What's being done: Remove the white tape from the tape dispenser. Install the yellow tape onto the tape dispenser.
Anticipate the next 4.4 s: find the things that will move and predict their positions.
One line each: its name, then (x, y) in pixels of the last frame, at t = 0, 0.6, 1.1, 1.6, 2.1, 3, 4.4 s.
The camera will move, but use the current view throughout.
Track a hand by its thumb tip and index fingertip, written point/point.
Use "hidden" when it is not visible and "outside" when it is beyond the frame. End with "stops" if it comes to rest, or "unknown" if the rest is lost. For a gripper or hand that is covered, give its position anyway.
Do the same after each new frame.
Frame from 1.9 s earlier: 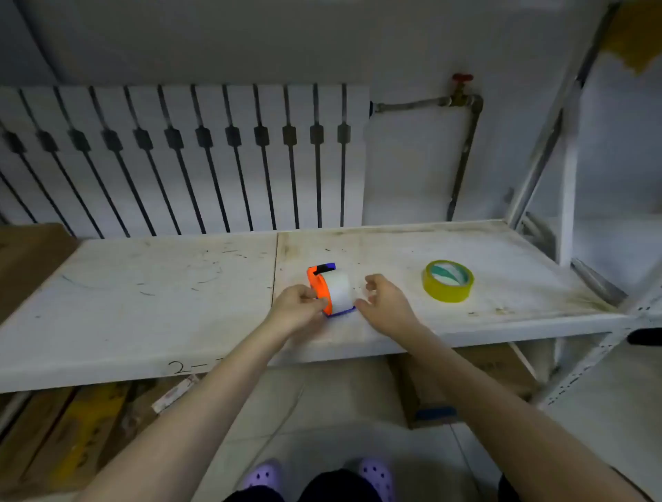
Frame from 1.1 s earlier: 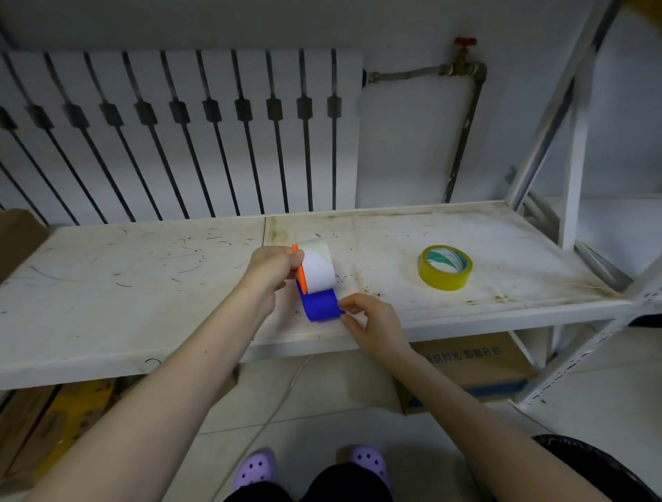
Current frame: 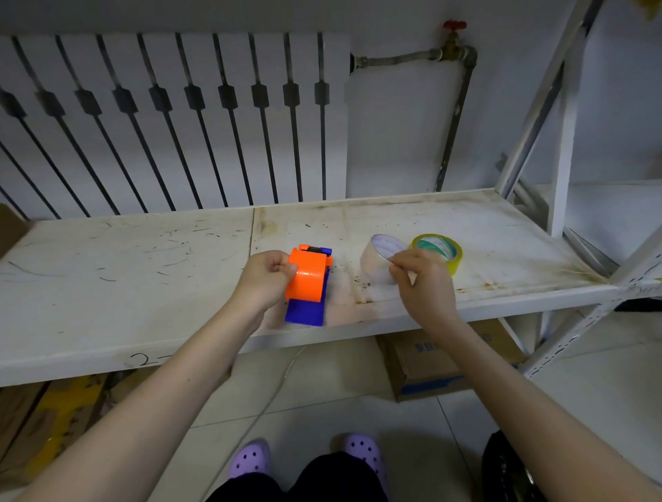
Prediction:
orange and blue tape dispenser: (308, 284) (332, 276) (331, 279) (326, 279) (316, 258) (303, 253) (311, 271)
white tape roll: (384, 259) (489, 237) (489, 256) stops
yellow tape roll: (439, 252) (439, 252) (434, 253) (422, 264) (380, 229) (326, 254) (316, 271)
left hand: (293, 261)/(297, 269) (316, 257)/(323, 264) (314, 264)/(319, 269) (306, 262)/(313, 267) (294, 244)/(303, 247) (293, 246)/(298, 242) (296, 266)/(308, 259)
right hand: (396, 267)/(391, 260) (483, 249)/(479, 248) (446, 260)/(446, 240) (413, 274)/(412, 269) (392, 229)/(383, 234) (343, 246)/(333, 245) (332, 289)/(323, 273)

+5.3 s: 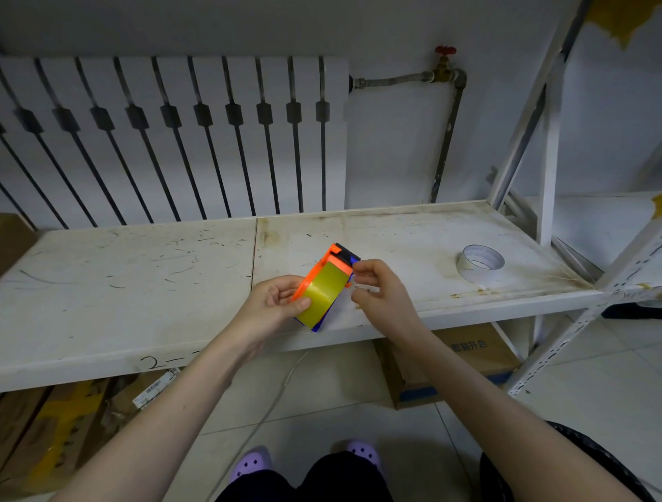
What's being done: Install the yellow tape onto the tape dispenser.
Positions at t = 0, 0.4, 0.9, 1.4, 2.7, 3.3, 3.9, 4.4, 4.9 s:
orange and blue tape dispenser: (327, 284) (333, 293) (323, 315) (325, 314) (324, 284) (325, 290) (325, 289) (326, 289) (317, 291)
yellow tape roll: (322, 294) (320, 296) (313, 306) (308, 309) (320, 303) (307, 299) (304, 298) (317, 307) (308, 311)
left hand: (312, 301)/(316, 287) (306, 298)/(316, 286) (295, 323)/(313, 300) (322, 315)/(317, 300) (330, 327)/(324, 304) (314, 307)/(308, 295) (311, 312)/(305, 296) (324, 330)/(321, 311) (316, 313)/(312, 308)
right hand: (352, 289)/(350, 270) (345, 297)/(337, 284) (339, 293)/(327, 277) (325, 286)/(326, 286) (331, 277)/(326, 276) (351, 288)/(343, 282) (347, 308)/(343, 315) (321, 286)/(329, 286) (314, 304)/(325, 294)

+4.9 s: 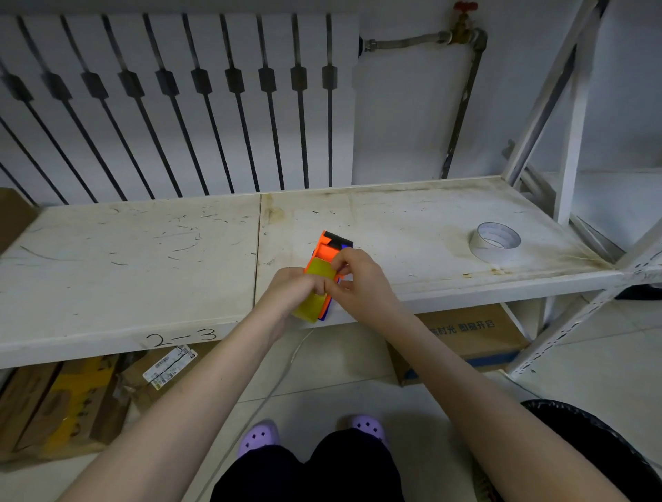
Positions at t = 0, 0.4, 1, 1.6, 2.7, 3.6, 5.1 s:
orange and blue tape dispenser: (326, 269) (325, 275) (324, 278) (325, 276) (333, 250) (328, 257) (329, 264)
yellow tape roll: (316, 290) (308, 287) (308, 284) (309, 284) (311, 273) (312, 281) (320, 290)
left hand: (325, 292)/(321, 287) (305, 275)/(306, 277) (299, 291)/(294, 287) (309, 282)/(308, 280) (311, 254)/(311, 254) (301, 278)/(305, 274) (312, 306)/(320, 287)
right hand: (322, 282)/(333, 273) (309, 285)/(327, 253) (309, 274)/(325, 248) (310, 303)/(319, 256) (299, 297)/(320, 249) (299, 311)/(319, 256) (317, 272)/(317, 266)

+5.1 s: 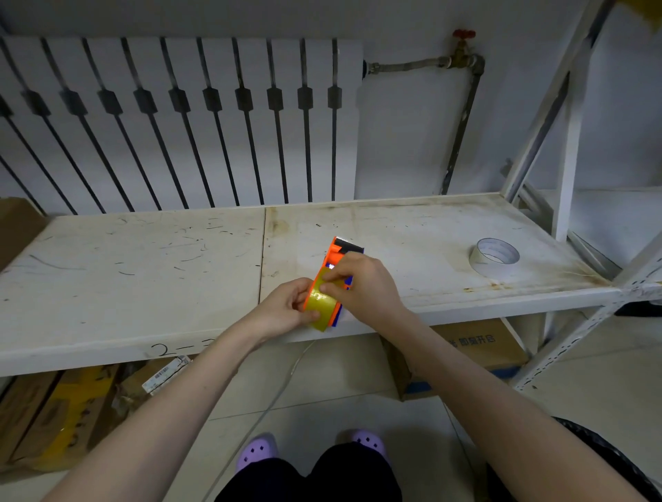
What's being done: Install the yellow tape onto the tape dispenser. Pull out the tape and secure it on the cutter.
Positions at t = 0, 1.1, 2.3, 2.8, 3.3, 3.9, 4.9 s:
orange and blue tape dispenser: (333, 277) (327, 313) (316, 302) (330, 303) (333, 306) stops
yellow tape roll: (324, 302) (319, 286) (295, 291) (272, 284) (275, 283) (279, 279) (278, 277)
left hand: (316, 318)/(324, 300) (337, 304)/(319, 281) (297, 301)/(295, 249) (334, 289)/(337, 281) (353, 313)/(333, 291) (344, 316)/(351, 267) (334, 290)/(342, 296)
right hand: (321, 284)/(321, 278) (328, 246)/(322, 255) (374, 276)/(377, 279) (371, 287)/(376, 296) (377, 275)/(380, 282) (379, 287)/(384, 293) (370, 296)/(375, 299)

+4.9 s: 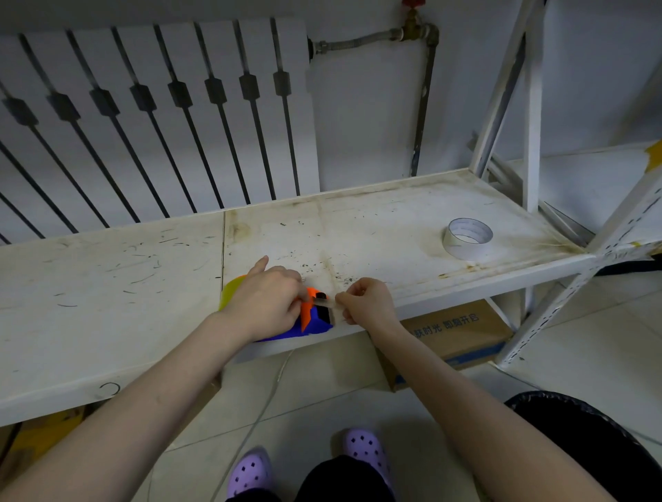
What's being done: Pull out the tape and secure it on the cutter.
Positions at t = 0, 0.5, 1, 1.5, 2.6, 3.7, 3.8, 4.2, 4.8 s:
orange and blue tape dispenser: (305, 316) (305, 314) (306, 312) (308, 310) (315, 306) (310, 298) (313, 299) (316, 307) (316, 301)
yellow tape roll: (234, 291) (236, 291) (236, 292) (238, 297) (236, 295) (232, 299) (233, 298) (247, 288) (245, 289)
left hand: (298, 297)/(310, 302) (302, 299)/(305, 299) (303, 300)/(313, 297) (294, 304)/(299, 308) (329, 323)/(312, 293) (331, 313)/(311, 282) (332, 316)/(312, 281) (299, 300)/(319, 293) (306, 297)/(310, 292)
right hand: (340, 297)/(346, 300) (342, 283)/(347, 289) (334, 278)/(340, 285) (334, 276)/(339, 285) (349, 281)/(354, 289) (354, 281)/(361, 289) (355, 285)/(361, 292) (361, 288)/(367, 292) (358, 272)/(362, 278)

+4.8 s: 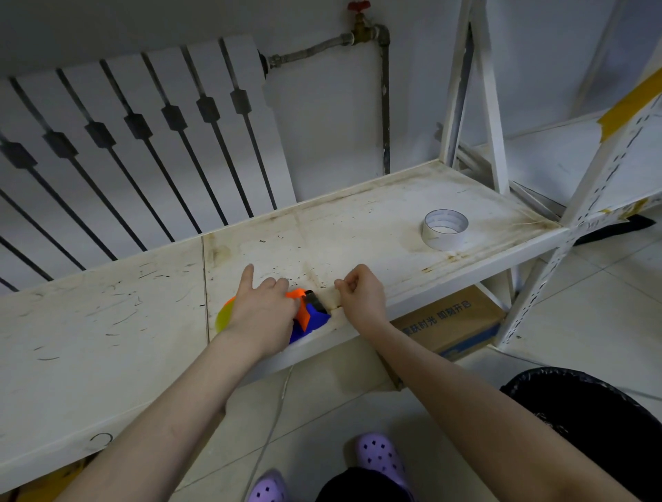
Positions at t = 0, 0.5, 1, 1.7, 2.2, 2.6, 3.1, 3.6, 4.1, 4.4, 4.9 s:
orange and blue tape dispenser: (302, 316) (300, 321) (290, 305) (281, 299) (277, 300) (270, 306) (257, 306) (248, 300) (263, 307) (284, 297) (371, 243)
yellow tape roll: (228, 315) (235, 315) (222, 336) (271, 331) (273, 331) (266, 336) (258, 336) (256, 321) (285, 333) (311, 319) (375, 259)
left hand: (291, 314)/(295, 307) (324, 322)/(306, 303) (319, 309)/(292, 277) (310, 302)/(277, 269) (305, 308)/(272, 273) (296, 305)/(264, 268) (275, 286)/(242, 264) (233, 261)/(221, 277) (218, 247)/(243, 258) (226, 265)/(274, 276) (281, 301)/(290, 301)
right hand: (341, 279)/(346, 284) (337, 277)/(343, 282) (306, 245)/(317, 252) (304, 239)/(317, 245) (296, 261)/(304, 273) (287, 263)/(293, 287) (285, 321)/(290, 296) (238, 355)/(271, 272) (280, 354)/(279, 295) (309, 332)/(299, 293) (356, 270)/(392, 227)

